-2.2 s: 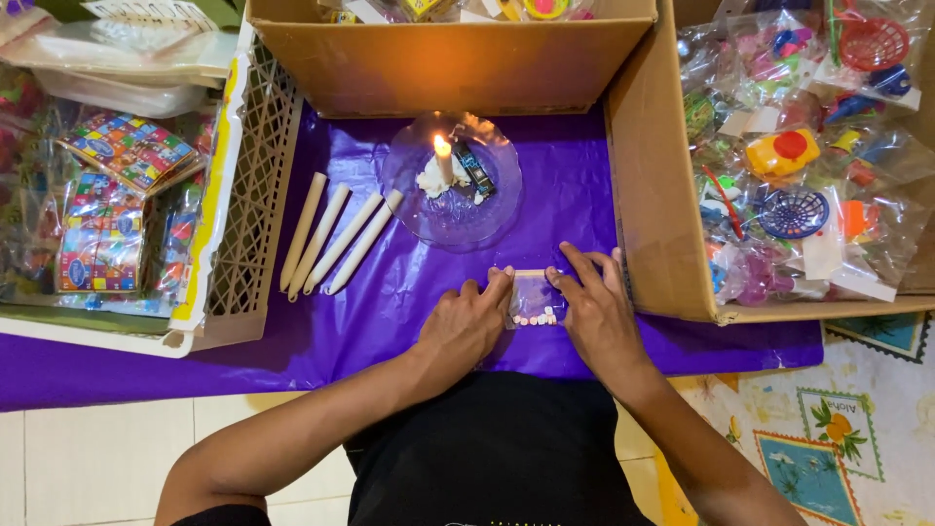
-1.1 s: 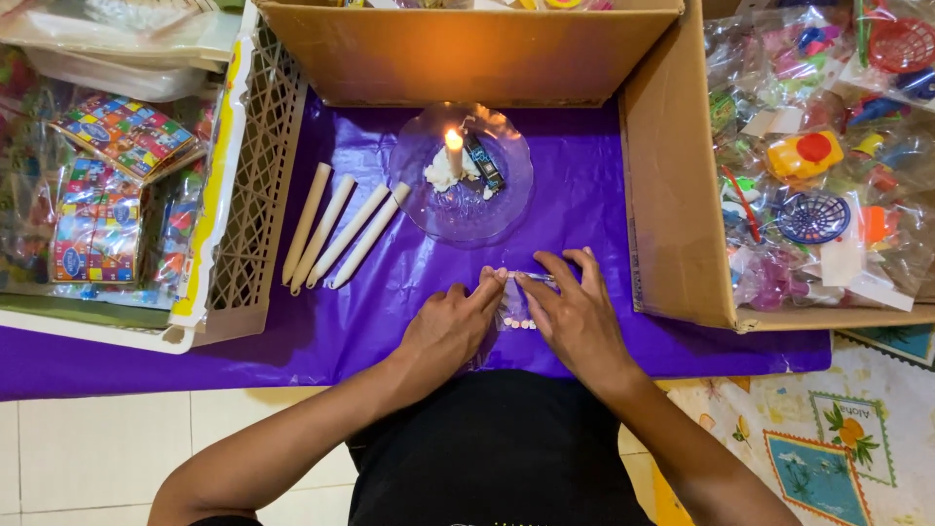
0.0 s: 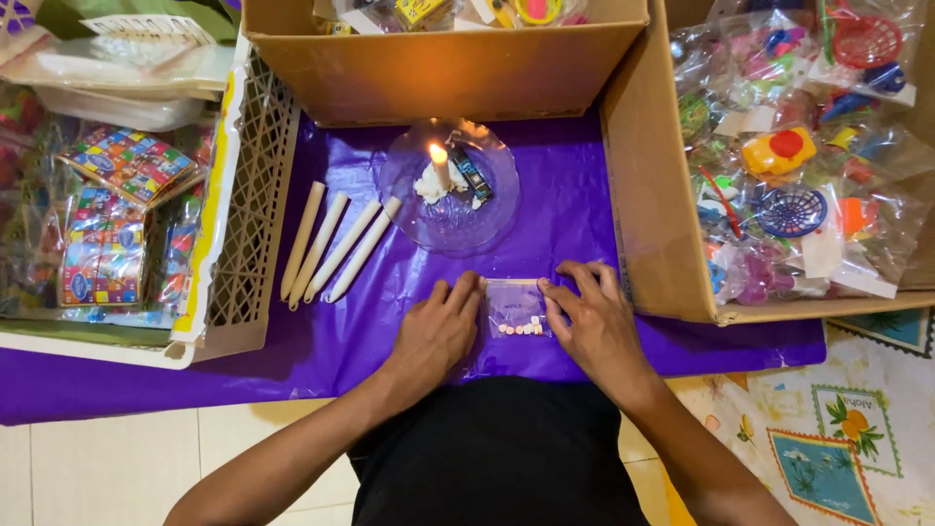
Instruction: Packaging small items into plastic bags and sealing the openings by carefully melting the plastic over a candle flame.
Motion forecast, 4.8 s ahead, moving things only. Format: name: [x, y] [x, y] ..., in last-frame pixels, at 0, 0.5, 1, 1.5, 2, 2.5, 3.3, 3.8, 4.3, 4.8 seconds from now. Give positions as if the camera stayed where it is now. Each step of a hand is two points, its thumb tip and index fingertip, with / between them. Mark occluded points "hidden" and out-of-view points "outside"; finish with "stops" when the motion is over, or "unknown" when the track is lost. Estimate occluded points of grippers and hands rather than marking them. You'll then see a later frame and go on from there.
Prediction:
small clear plastic bag of beads: [516, 308] [524, 309] [516, 310] [511, 311] [509, 315] [505, 312] [506, 306] [489, 291] [463, 247] [436, 217]
left hand: [469, 315]/[482, 283] [504, 311]/[524, 288] [462, 308]/[488, 292] [457, 310]/[480, 293] [497, 299]/[498, 280] [500, 294]/[507, 287] [508, 300]/[509, 296] [483, 276]/[485, 272] [453, 229]/[455, 226] [401, 200]/[407, 204]
right hand: [551, 300]/[544, 289] [550, 302]/[544, 288] [553, 300]/[546, 289] [531, 286]/[527, 279] [530, 295]/[530, 283] [521, 286]/[516, 279] [511, 297]/[533, 290] [543, 245]/[513, 254] [489, 225]/[490, 224] [466, 190]/[468, 187]

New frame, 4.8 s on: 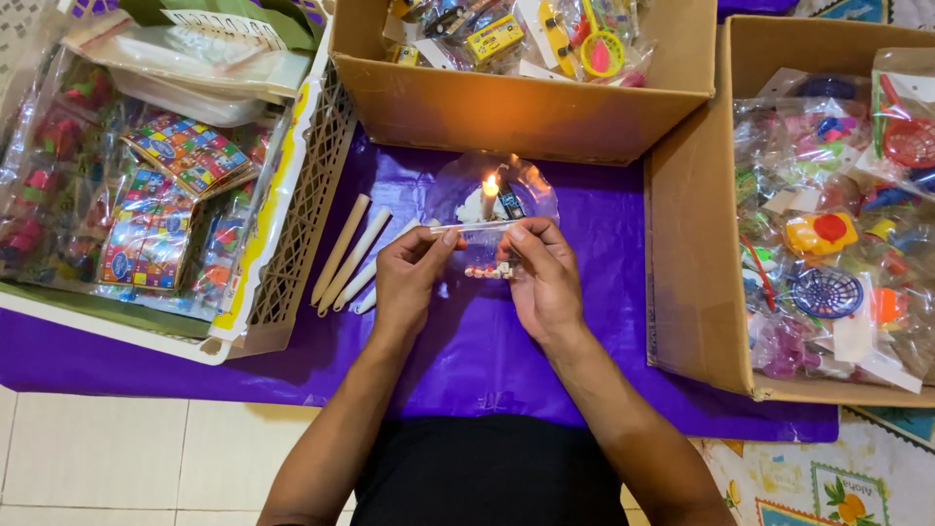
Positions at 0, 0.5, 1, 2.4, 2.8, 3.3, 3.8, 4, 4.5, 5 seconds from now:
small clear plastic bag of beads: [484, 251] [453, 227] [441, 220] [457, 215] [463, 214] [477, 215] [491, 214] [496, 216] [512, 219] [528, 223]
left hand: [455, 231]/[458, 235] [419, 202]/[420, 207] [403, 195]/[409, 201] [422, 191]/[426, 198] [429, 191]/[432, 197] [445, 189]/[447, 196] [461, 187]/[462, 195] [467, 186]/[467, 198] [483, 191]/[481, 204] [502, 192]/[501, 203]
right hand: [515, 229]/[517, 227] [487, 210]/[498, 210] [475, 201]/[483, 206] [492, 198]/[490, 199] [498, 195]/[498, 200] [513, 194]/[512, 199] [527, 195]/[525, 202] [534, 198]/[532, 205] [551, 204]/[546, 210] [567, 208]/[561, 213]

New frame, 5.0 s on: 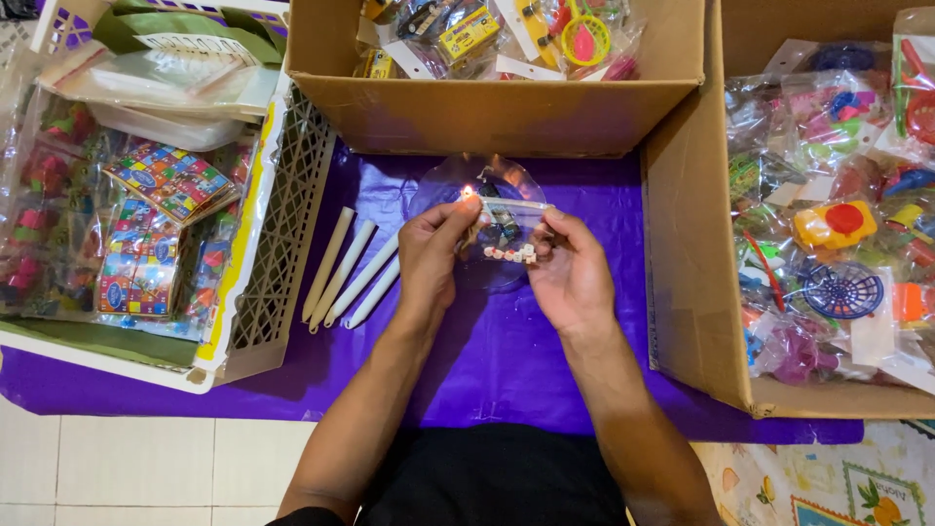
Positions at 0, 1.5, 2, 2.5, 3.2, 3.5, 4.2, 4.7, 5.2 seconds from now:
small clear plastic bag of beads: [508, 232] [473, 228] [448, 227] [446, 248] [478, 284] [483, 288] [481, 291] [479, 291] [470, 279]
left hand: [478, 203]/[479, 214] [441, 201]/[446, 211] [413, 201]/[418, 211] [408, 225]/[414, 234] [476, 272]/[474, 270] [485, 277]/[484, 271] [471, 267]/[470, 261] [476, 281]/[469, 242] [446, 253]/[445, 246]
right hand: [550, 214]/[544, 219] [516, 206]/[513, 214] [488, 202]/[487, 210] [481, 224]/[481, 228] [494, 264]/[495, 271] [482, 277]/[486, 263] [490, 272]/[488, 267] [482, 275]/[486, 276] [499, 269]/[501, 266]

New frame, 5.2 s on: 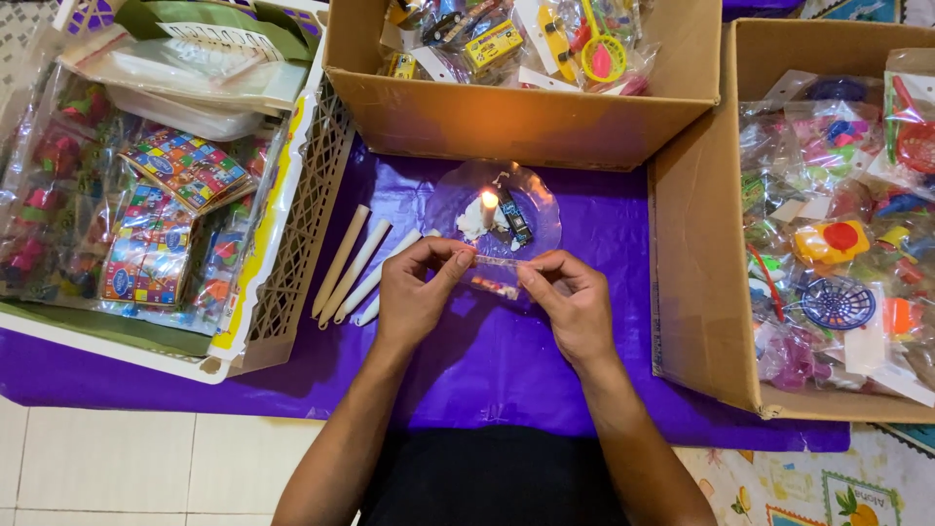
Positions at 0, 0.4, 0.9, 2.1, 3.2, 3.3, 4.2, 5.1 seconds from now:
small clear plastic bag of beads: [495, 278] [500, 274] [502, 270] [527, 248] [526, 247] [525, 247] [508, 234] [466, 219]
left hand: [474, 251]/[474, 245] [475, 255]/[476, 246] [477, 240]/[478, 235] [506, 220]/[500, 221] [505, 212]/[497, 211] [503, 211]/[494, 210] [485, 199]/[475, 198] [434, 193]/[426, 192]
right hand: [523, 269]/[525, 267] [527, 269]/[531, 274] [532, 262]/[533, 270] [568, 240]/[564, 250] [568, 248]/[563, 261] [567, 245]/[564, 261] [550, 235]/[546, 244] [508, 207]/[504, 216]

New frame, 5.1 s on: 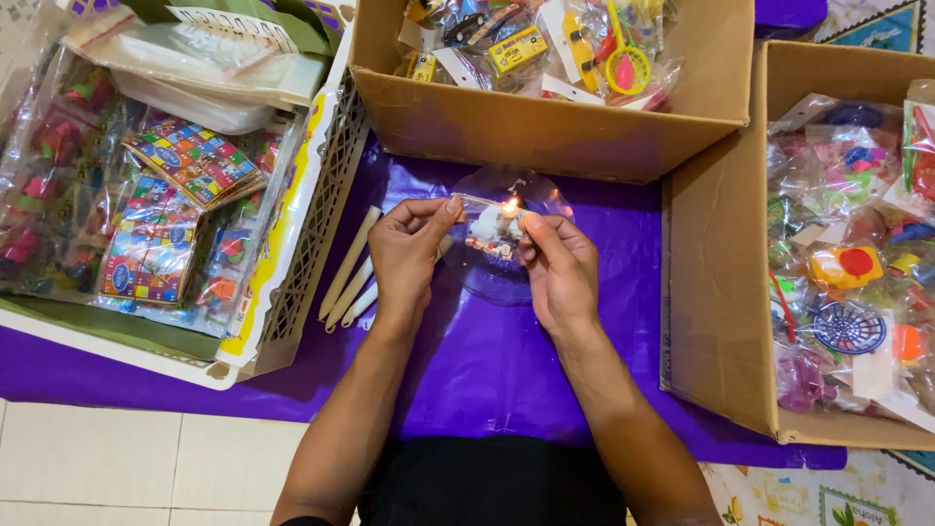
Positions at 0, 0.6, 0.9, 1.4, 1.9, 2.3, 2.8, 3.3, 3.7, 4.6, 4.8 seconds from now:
small clear plastic bag of beads: [488, 228] [468, 227] [489, 255] [517, 281] [519, 289] [518, 338] [508, 331] [508, 295] [505, 283] [492, 259] [491, 261]
left hand: [458, 200]/[448, 198] [432, 201]/[422, 200] [460, 235]/[454, 207] [500, 269]/[499, 260] [514, 279]/[510, 274] [489, 308]/[545, 294] [518, 311]/[517, 307] [512, 279]/[508, 279] [504, 272]/[504, 259] [473, 239]/[475, 234] [474, 241]/[477, 235]
right hand: [531, 218]/[526, 226] [508, 218]/[505, 229] [530, 251]/[529, 262] [542, 286]/[549, 267] [542, 274]/[537, 278] [541, 293]/[530, 300] [537, 277]/[526, 270] [525, 288]/[525, 281] [542, 264]/[542, 265] [527, 253]/[527, 246] [529, 247]/[530, 244]

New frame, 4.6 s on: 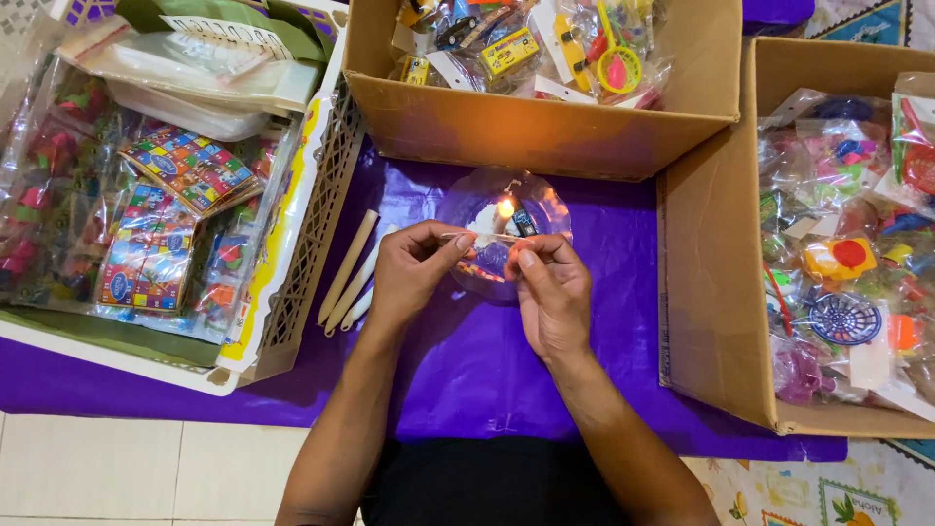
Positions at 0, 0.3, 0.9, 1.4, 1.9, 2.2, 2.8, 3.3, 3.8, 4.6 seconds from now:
small clear plastic bag of beads: [489, 257] [488, 259] [475, 244] [456, 238] [463, 237] [468, 236] [481, 236] [501, 234] [517, 236] [542, 241]
left hand: [470, 237]/[472, 232] [471, 240]/[474, 234] [456, 224]/[456, 226] [421, 212]/[423, 224] [432, 211]/[434, 225] [440, 212]/[441, 222] [454, 212]/[455, 221] [474, 208]/[474, 218] [492, 206]/[490, 215] [525, 210]/[517, 218]
right hand: [523, 251]/[524, 244] [526, 244]/[526, 242] [518, 228]/[521, 233] [493, 224]/[496, 226] [499, 222]/[496, 220] [507, 221]/[504, 223] [523, 220]/[522, 225] [540, 220]/[538, 223] [556, 221]/[551, 223] [581, 231]/[577, 232]

